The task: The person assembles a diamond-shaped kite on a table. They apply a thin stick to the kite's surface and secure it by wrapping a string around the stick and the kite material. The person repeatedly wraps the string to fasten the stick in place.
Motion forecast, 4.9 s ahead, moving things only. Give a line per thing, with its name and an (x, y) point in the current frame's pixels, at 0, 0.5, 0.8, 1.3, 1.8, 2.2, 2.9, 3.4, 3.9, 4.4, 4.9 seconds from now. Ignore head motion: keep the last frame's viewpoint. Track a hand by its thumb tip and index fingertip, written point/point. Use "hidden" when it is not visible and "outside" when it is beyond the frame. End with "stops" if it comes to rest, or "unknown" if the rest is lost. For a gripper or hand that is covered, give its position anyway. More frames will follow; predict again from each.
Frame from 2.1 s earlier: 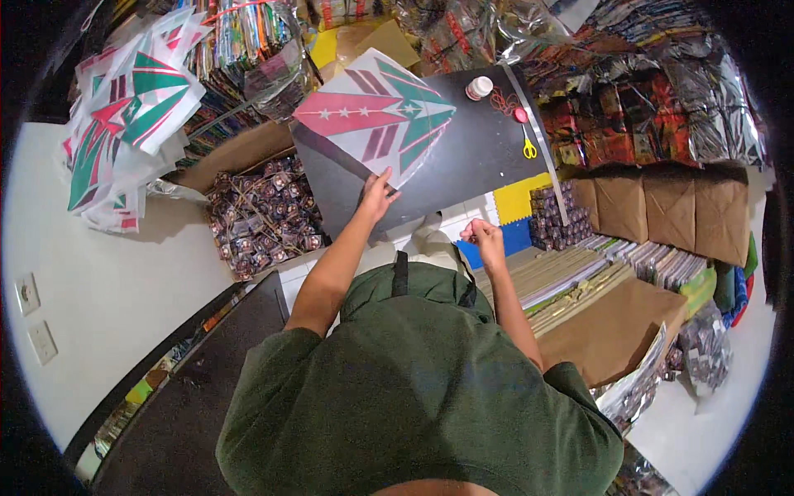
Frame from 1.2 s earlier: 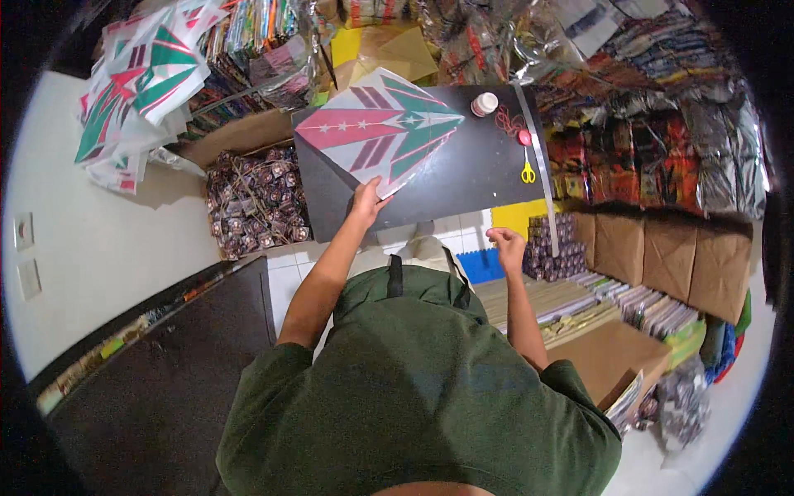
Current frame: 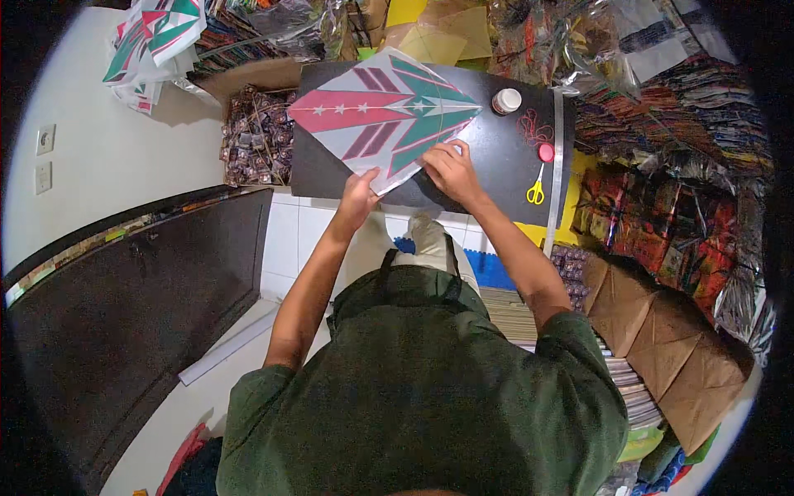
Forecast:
left hand: (375, 168)/(380, 164) (371, 168)/(379, 166) (367, 172)/(374, 166) (404, 190)/(401, 179) (404, 180)/(400, 173) (403, 181)/(399, 175) (402, 181)/(398, 175) (395, 180)/(394, 176) (393, 186)/(365, 171) (378, 191)/(361, 164) (376, 192)/(365, 173)
right hand: (425, 167)/(421, 157) (422, 167)/(419, 158) (420, 168)/(415, 159) (413, 174)/(412, 166) (410, 178)/(409, 167) (408, 180)/(405, 169) (404, 179)/(405, 167) (403, 179)/(403, 167) (405, 176)/(405, 166) (408, 179)/(406, 168) (407, 183)/(406, 171)

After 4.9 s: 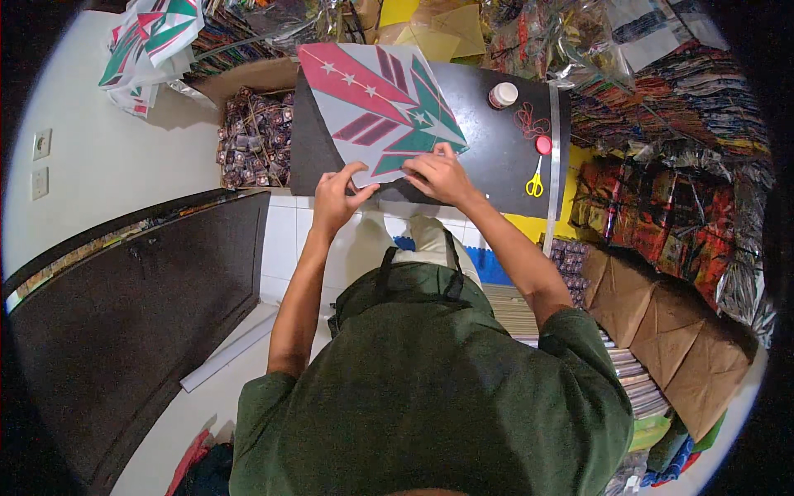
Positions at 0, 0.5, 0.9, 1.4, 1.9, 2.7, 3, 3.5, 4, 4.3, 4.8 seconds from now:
white diamond kite with pink and green star pattern: (383, 104) (389, 105) (391, 106) (393, 107) (394, 108) stops
left hand: (377, 188)/(365, 170) (379, 185)/(369, 166) (386, 181)/(373, 159) (381, 176)/(371, 157) (381, 177)/(372, 158) (380, 177)/(371, 159) (378, 178)/(369, 160) (378, 180)/(370, 161) (374, 178)/(360, 155) stops
right hand: (408, 179)/(406, 167) (401, 182)/(403, 168) (401, 183)/(405, 169) (400, 183)/(404, 168) (398, 185)/(402, 167) (395, 187)/(398, 164) (390, 191)/(394, 161) (391, 186)/(397, 159) (404, 179)/(411, 158) stops

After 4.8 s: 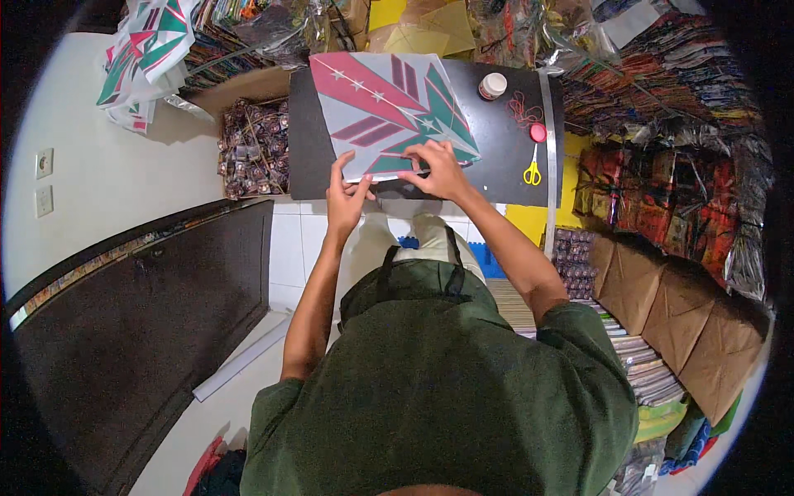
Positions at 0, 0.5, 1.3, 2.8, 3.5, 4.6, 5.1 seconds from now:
white diamond kite with pink and green star pattern: (391, 108) (394, 113) (397, 117) (394, 122) (392, 123) (389, 122) (369, 118)
left hand: (369, 176)/(351, 153) (359, 173)/(327, 156) (360, 174)/(332, 161) (380, 186)/(352, 188) (377, 189)/(353, 188) (363, 188)/(348, 184) (338, 179)/(322, 167)
right hand: (401, 178)/(406, 157) (403, 185)/(408, 173) (407, 172)/(408, 167) (404, 188)/(403, 182) (402, 191)/(403, 185) (393, 191)/(393, 185) (369, 188)/(368, 182)

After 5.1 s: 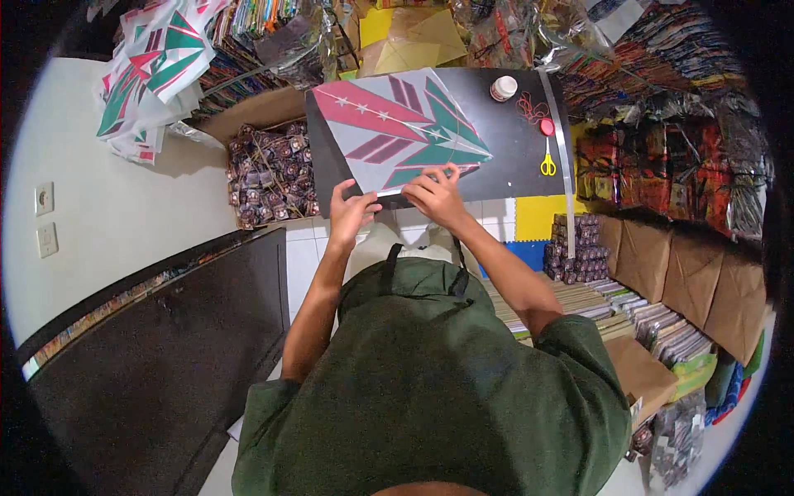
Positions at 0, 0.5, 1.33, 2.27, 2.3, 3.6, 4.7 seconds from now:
white diamond kite with pink and green star pattern: (398, 129) (387, 128) (366, 129) (368, 140) (371, 140) (391, 83) (394, 94)
left hand: (374, 191)/(353, 183) (350, 186)/(334, 180) (332, 187)/(321, 178) (324, 190)/(320, 184) (325, 190)/(321, 184) (338, 139)/(332, 129) (345, 134)/(335, 123)
right hand: (406, 197)/(406, 191) (385, 195)/(382, 190) (481, 180)/(479, 186) (437, 182)/(441, 184) (438, 183)/(443, 184) (450, 135)/(458, 129) (456, 125)/(465, 118)

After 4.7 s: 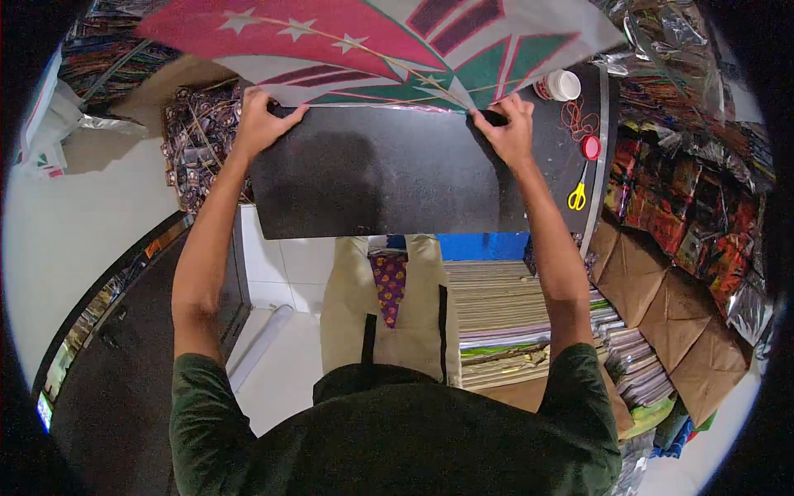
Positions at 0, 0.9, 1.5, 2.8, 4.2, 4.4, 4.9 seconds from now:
white diamond kite with pink and green star pattern: (385, 52) (388, 197) (389, 188) (391, 188) (381, 190) (388, 186) (389, 183)
left hand: (303, 108)/(289, 90) (294, 133)/(305, 111) (282, 128)/(306, 110) (387, 130)/(346, 101) (436, 106)/(343, 100) (424, 103)/(334, 100) (389, 91)/(316, 91)
right hand: (472, 114)/(487, 106) (476, 131)/(476, 118) (495, 131)/(481, 117) (458, 121)/(494, 104) (450, 106)/(492, 100) (456, 106)/(491, 100) (470, 103)/(500, 101)

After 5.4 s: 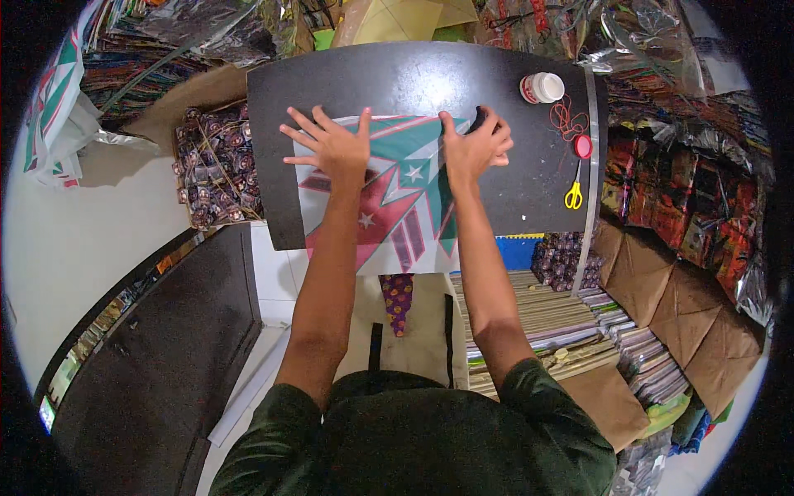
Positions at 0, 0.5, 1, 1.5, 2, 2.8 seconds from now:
white diamond kite with pink and green star pattern: (386, 193) (384, 195) (389, 191) (394, 202) (405, 193) (523, 186)
left hand: (371, 111)/(311, 108) (308, 149)/(262, 149) (328, 256)/(321, 247) (343, 280)/(339, 268) (346, 286)/(342, 275) (323, 201)/(311, 169)
right hand: (442, 117)/(484, 108) (452, 118)/(484, 110) (505, 191)/(510, 190) (500, 184)/(503, 181) (508, 111)/(485, 109) unknown

